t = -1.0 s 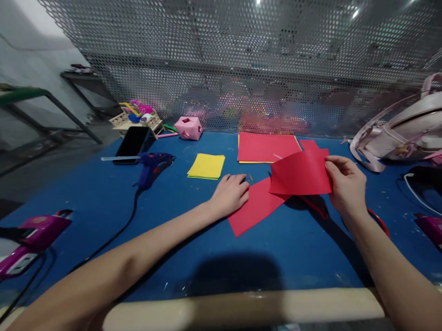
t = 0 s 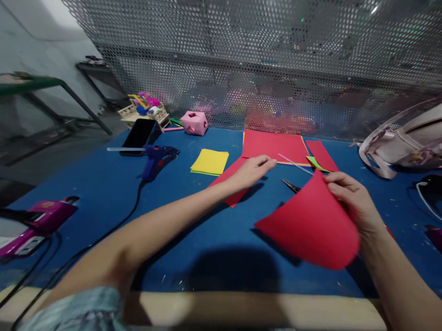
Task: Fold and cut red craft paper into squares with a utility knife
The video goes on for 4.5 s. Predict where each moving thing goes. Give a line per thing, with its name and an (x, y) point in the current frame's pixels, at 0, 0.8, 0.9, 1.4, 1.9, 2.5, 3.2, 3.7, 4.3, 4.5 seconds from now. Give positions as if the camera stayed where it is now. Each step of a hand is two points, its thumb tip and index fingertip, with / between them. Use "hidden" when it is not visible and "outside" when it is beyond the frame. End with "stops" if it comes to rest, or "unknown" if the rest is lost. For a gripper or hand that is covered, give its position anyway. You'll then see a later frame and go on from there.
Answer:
red paper sheet: (314, 225) (260, 209) (260, 210) (261, 210) (262, 208) (261, 210) (261, 210) (262, 210) (263, 215) (263, 214)
left hand: (272, 162)/(273, 169) (252, 195)/(251, 191) (252, 194)/(251, 191) (252, 194)/(253, 192) (243, 220)/(244, 227) (242, 227)/(239, 235) (242, 224)/(236, 236) (245, 245)/(244, 252) (247, 245)/(253, 245) (250, 244)/(254, 244)
right hand: (317, 186)/(314, 183) (261, 225)/(258, 227) (258, 228)/(256, 230) (256, 229)/(254, 232) (256, 232)/(253, 232) (259, 234)/(257, 235) (261, 236)/(258, 235) (261, 236)/(259, 238) (279, 238)/(283, 247) (279, 239)/(280, 246)

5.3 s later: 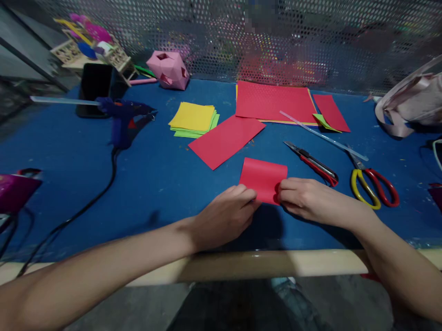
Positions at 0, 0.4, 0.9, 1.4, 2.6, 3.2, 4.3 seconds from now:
left hand: (254, 210)/(257, 208) (258, 211)/(262, 206) (260, 213)/(261, 206) (264, 225)/(263, 205) (265, 226)/(263, 211) (278, 247)/(264, 215) (290, 242)/(271, 204)
right hand: (281, 205)/(282, 209) (286, 199)/(277, 205) (286, 183)/(292, 187) (281, 199)/(286, 203) (275, 198)/(289, 203) stops

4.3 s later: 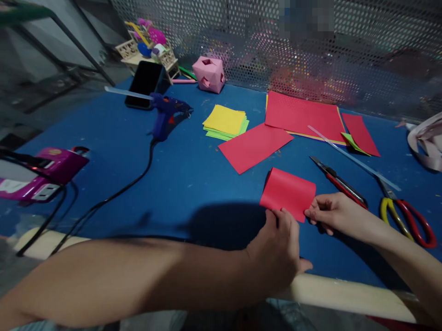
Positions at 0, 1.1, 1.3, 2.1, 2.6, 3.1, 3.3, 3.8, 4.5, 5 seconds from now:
red paper sheet: (288, 193) (284, 189) (282, 189) (279, 191) (280, 191) (283, 191) stops
left hand: (310, 264)/(293, 220) (311, 260)/(296, 222) (310, 261)/(295, 225) (312, 259)/(293, 228) (314, 262)/(294, 228) (310, 260)/(292, 230) (310, 261)/(292, 230) stops
right hand: (299, 215)/(313, 222) (298, 213)/(285, 206) (293, 204)/(282, 197) (285, 183)/(273, 180) (292, 184)/(278, 179) (311, 191)/(295, 187) (296, 184)/(284, 182) (283, 175)/(270, 173) (287, 178)/(275, 172) (320, 192)/(306, 184)

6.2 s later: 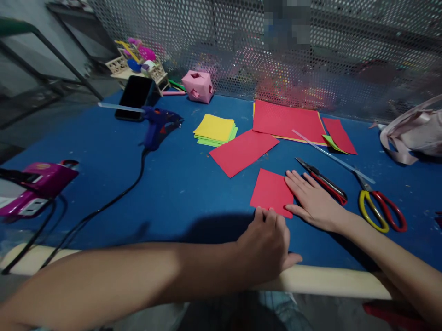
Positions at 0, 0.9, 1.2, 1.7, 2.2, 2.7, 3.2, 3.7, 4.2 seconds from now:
red paper sheet: (272, 192) (273, 194) (272, 193) (278, 191) (279, 179) stops
left hand: (297, 260)/(280, 225) (273, 192)/(266, 176) (266, 177)/(267, 169) (274, 170)/(273, 171) (266, 194)/(261, 196) (262, 197)/(259, 201) (267, 207)/(269, 206) (267, 195)/(263, 198) (265, 193)/(264, 199)
right hand: (285, 208)/(282, 179) (282, 190)/(279, 182) (285, 186)/(284, 180) (286, 176)/(283, 175) (284, 203)/(275, 198) (294, 209)/(282, 201) (287, 215)/(273, 199) (300, 180)/(292, 163) (291, 167)/(288, 158)

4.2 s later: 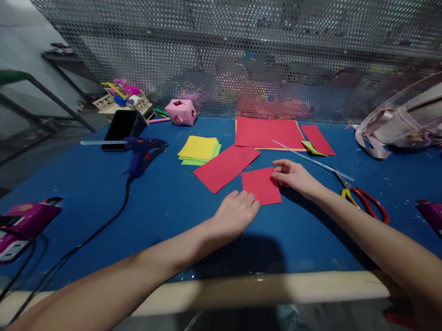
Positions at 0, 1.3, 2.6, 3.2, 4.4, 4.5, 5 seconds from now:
red paper sheet: (262, 186) (260, 184) (258, 168) (258, 171) stops
red and black utility knife: hidden (300, 183) (299, 188) (295, 190) (293, 192) stops
left hand: (250, 204)/(251, 210) (249, 186)/(246, 187) (251, 172)/(244, 175) (248, 178)/(253, 182) (248, 184)/(254, 185) stops
right hand: (273, 175)/(270, 166) (304, 190)/(300, 183) (309, 196)/(302, 189) (305, 199)/(299, 189) (304, 202)/(295, 192) (304, 202)/(295, 192) (305, 206)/(295, 193)

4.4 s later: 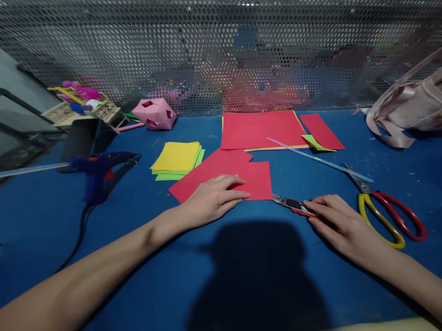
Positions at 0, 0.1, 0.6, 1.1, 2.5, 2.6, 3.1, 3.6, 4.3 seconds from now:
red and black utility knife: (297, 207) (296, 206) (296, 210) (295, 211) (287, 222) (285, 221) (283, 221) (282, 222) (276, 221)
right hand: (312, 218)/(299, 204) (313, 218)/(299, 205) (314, 224)/(299, 207) (311, 225)/(297, 209) (303, 243)/(289, 226) (302, 243)/(288, 225) (298, 244)/(285, 224) (298, 244)/(284, 224) (292, 242)/(278, 223)

